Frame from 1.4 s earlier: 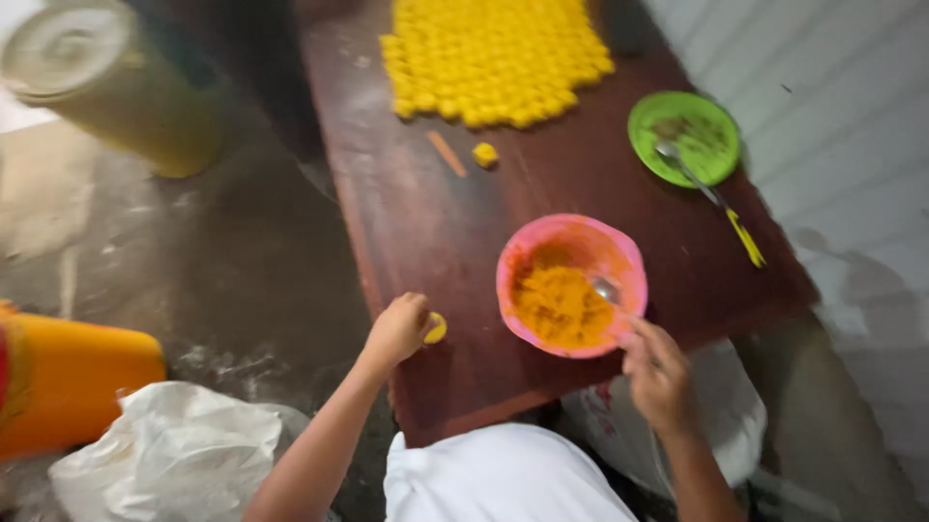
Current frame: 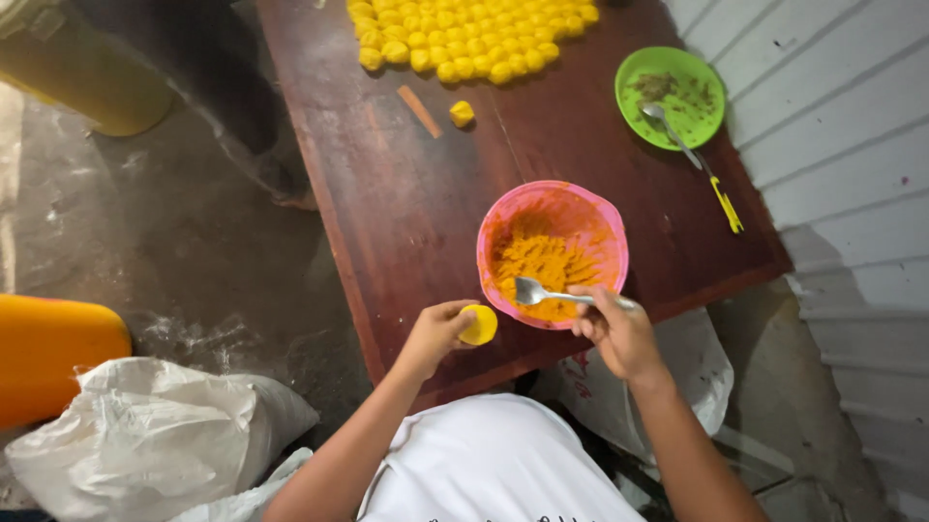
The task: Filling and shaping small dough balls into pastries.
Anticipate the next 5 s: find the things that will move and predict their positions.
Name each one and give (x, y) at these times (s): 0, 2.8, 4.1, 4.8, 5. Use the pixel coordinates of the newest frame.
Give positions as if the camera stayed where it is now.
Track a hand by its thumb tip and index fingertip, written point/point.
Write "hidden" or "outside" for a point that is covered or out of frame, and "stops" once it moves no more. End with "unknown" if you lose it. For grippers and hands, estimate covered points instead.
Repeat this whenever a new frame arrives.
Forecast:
metal spoon: (566, 297) (579, 304) (505, 350) (592, 279) (592, 279)
yellow dough piece: (478, 325) (461, 335) (474, 327) (480, 318) (472, 318)
left hand: (472, 313)/(473, 304) (463, 317)/(464, 313) (459, 295)/(484, 308) (475, 318)/(480, 290) (456, 315)/(472, 278)
right hand: (599, 289)/(575, 288) (635, 330)/(617, 326) (536, 383)/(521, 366) (575, 376)/(572, 310) (513, 372)/(499, 363)

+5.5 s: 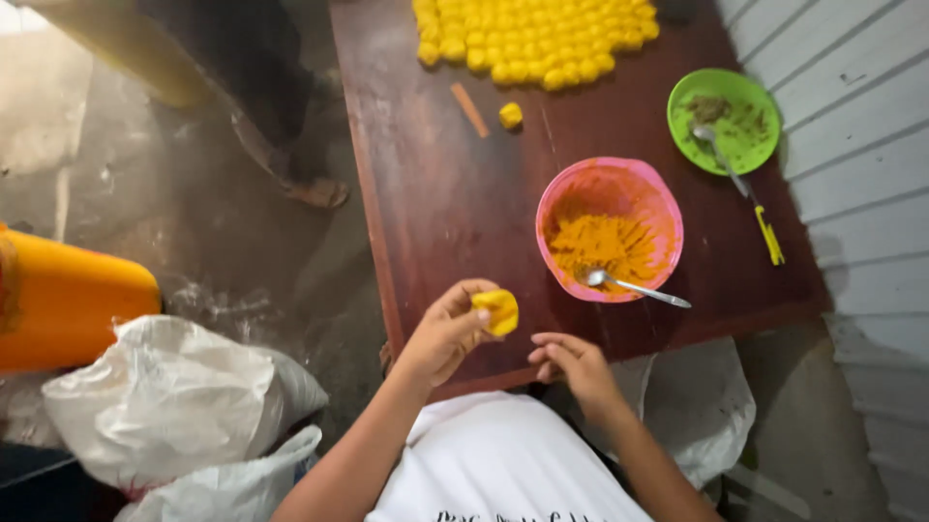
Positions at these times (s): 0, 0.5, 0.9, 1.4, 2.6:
yellow dough piece: (496, 312) (517, 312) (511, 324) (477, 311) (465, 314)
left hand: (489, 307)/(493, 280) (505, 324)/(508, 279) (513, 344)/(508, 302) (469, 310)/(480, 296) (410, 298)/(404, 280)
right hand: (551, 340)/(542, 327) (517, 342)/(523, 297) (515, 345)/(517, 310) (489, 324)/(488, 287) (452, 323)/(459, 280)

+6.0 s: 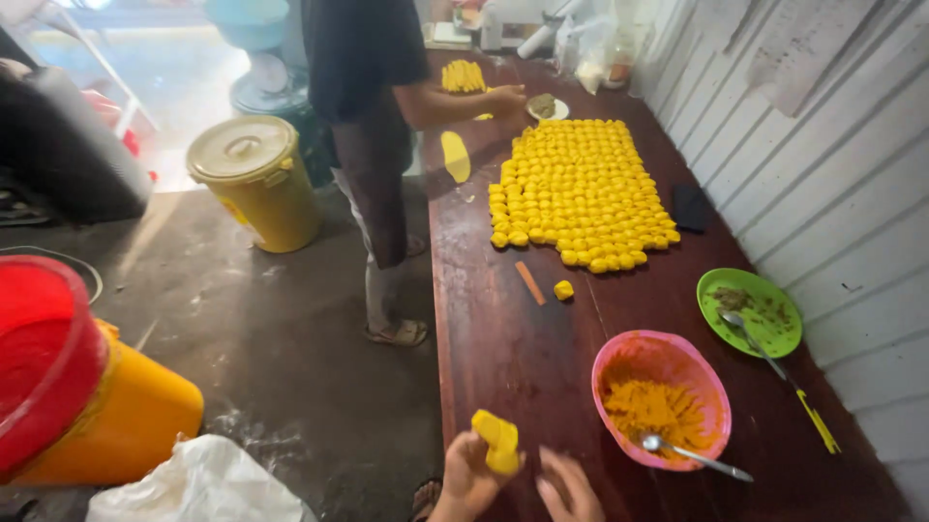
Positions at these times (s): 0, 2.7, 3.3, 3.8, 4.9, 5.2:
metal spoon: (695, 457) (695, 457) (670, 448) (637, 425) (607, 451) (597, 468)
yellow dough piece: (502, 460) (494, 470) (488, 464) (484, 460) (559, 443) (551, 440)
yellow dough piece: (502, 436) (547, 398) stops
yellow dough piece: (485, 423) (547, 344) stops
left hand: (479, 437)/(492, 422) (541, 423)/(532, 382) (528, 430)/(528, 389) (486, 459)/(482, 443) (539, 430)/(551, 419) (536, 427)/(552, 420)

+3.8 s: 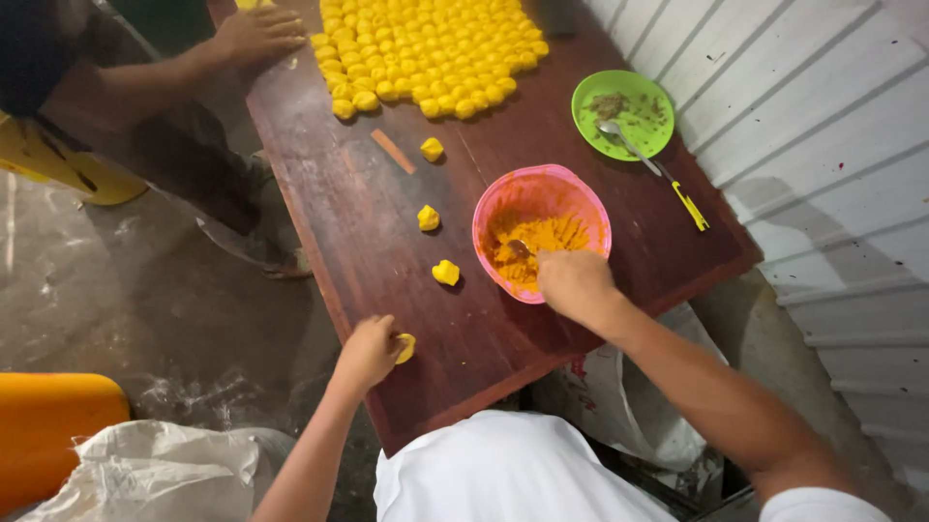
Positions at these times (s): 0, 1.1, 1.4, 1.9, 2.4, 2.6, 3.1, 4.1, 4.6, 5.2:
metal spoon: (531, 257) (498, 297) (496, 314) (560, 279) (564, 265) stops
yellow dough piece: (404, 347) (436, 318) (424, 321) (438, 325) (434, 338) (429, 348) (410, 353) (406, 358) (397, 351) (464, 331)
left hand: (405, 345)/(396, 334) (426, 306)/(440, 289) (423, 304)/(440, 290) (454, 315)/(451, 289) (464, 360)/(439, 295) (466, 361)/(445, 309) (412, 351)/(421, 326) (422, 360)/(418, 358) (383, 348)/(369, 329) (393, 331)/(378, 315)
right hand: (546, 274)/(553, 277) (542, 317)/(510, 300) (536, 326)/(505, 318) (569, 303)/(561, 276) (467, 359)/(472, 295) (468, 354)/(468, 315) (441, 353)/(430, 313) (433, 360)/(427, 353) (413, 363)/(403, 332) (447, 349)/(445, 337)

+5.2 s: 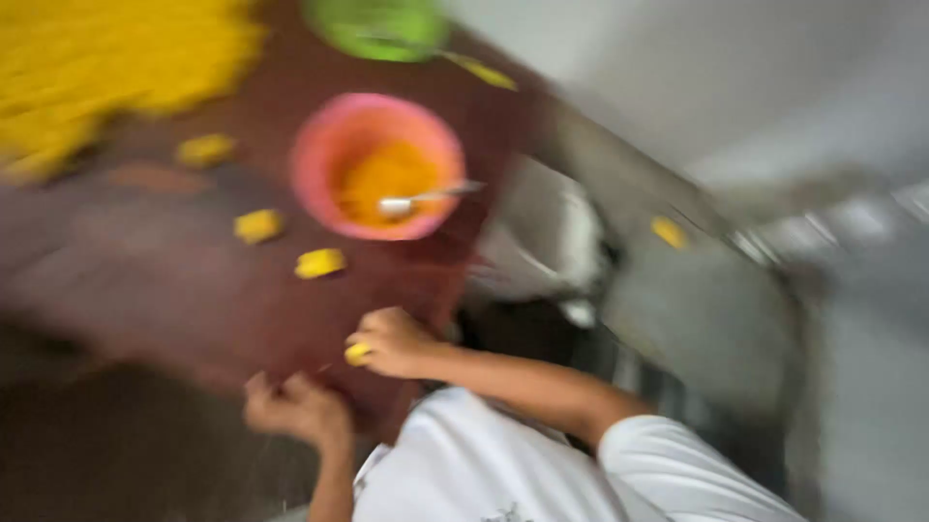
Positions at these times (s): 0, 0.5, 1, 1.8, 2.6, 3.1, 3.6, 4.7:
metal spoon: (430, 196) (430, 196) (430, 196) (430, 196) (433, 213) (435, 224) (438, 234) (400, 263)
yellow dough piece: (357, 352) (712, 286) (673, 349) (668, 340) stops
yellow dough piece: (319, 262) (319, 262) (315, 287) hidden (340, 346) (347, 352) (355, 332) (338, 337)
left hand: (297, 384)/(271, 380) (304, 348)/(275, 336) (323, 304)/(294, 281) (354, 303)/(319, 275) (327, 323)/(299, 302) (339, 360)/(327, 350) (325, 344)/(324, 328) (295, 354)/(305, 336)
right hand: (366, 360)/(358, 351) (696, 294)/(701, 277) (667, 324)/(675, 305) (611, 319)/(605, 306) (467, 230)/(449, 200) (439, 227)/(442, 224) (455, 225)/(443, 226) (420, 264)/(407, 255)

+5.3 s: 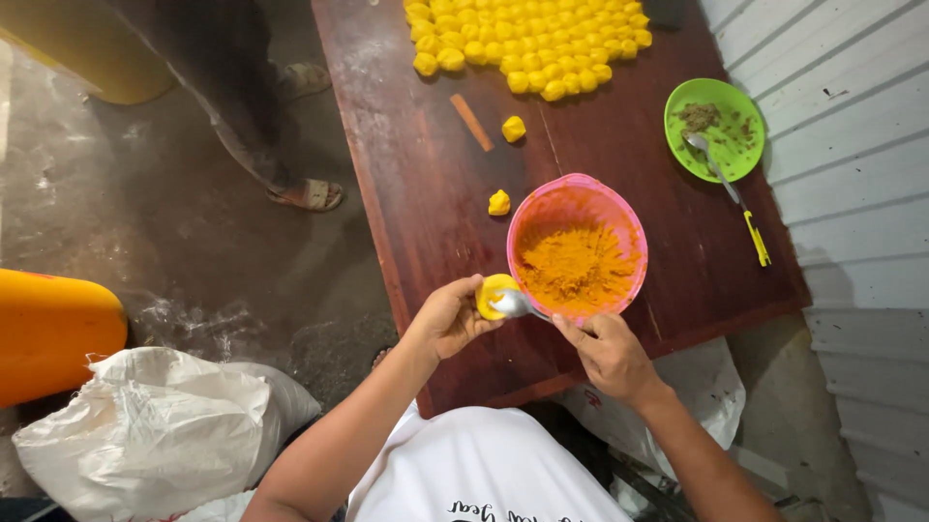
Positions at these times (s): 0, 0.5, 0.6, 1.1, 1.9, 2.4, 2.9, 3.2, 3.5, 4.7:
metal spoon: (540, 313) (600, 293) (610, 278) stops
yellow dough piece: (496, 296) (503, 302) (515, 309) (517, 341) (485, 337) (486, 329) (486, 333) (480, 332) (527, 367) (695, 495)
left hand: (477, 277)/(497, 283) (495, 291)/(508, 286) (515, 316)/(520, 291) (518, 377)/(518, 314) (483, 358)/(487, 319) (486, 342)/(487, 333) (483, 334)/(485, 329) (429, 315)/(423, 289) (408, 324)/(398, 299) (540, 322)/(552, 303)
right hand: (577, 338)/(552, 319) (606, 326)/(610, 292) (575, 336)/(587, 291) (524, 364)/(533, 330) (492, 351)/(495, 332) (492, 346)/(494, 324) (490, 341)/(490, 331) (466, 334)/(478, 295) (464, 334)/(475, 300) (756, 491)/(764, 501)

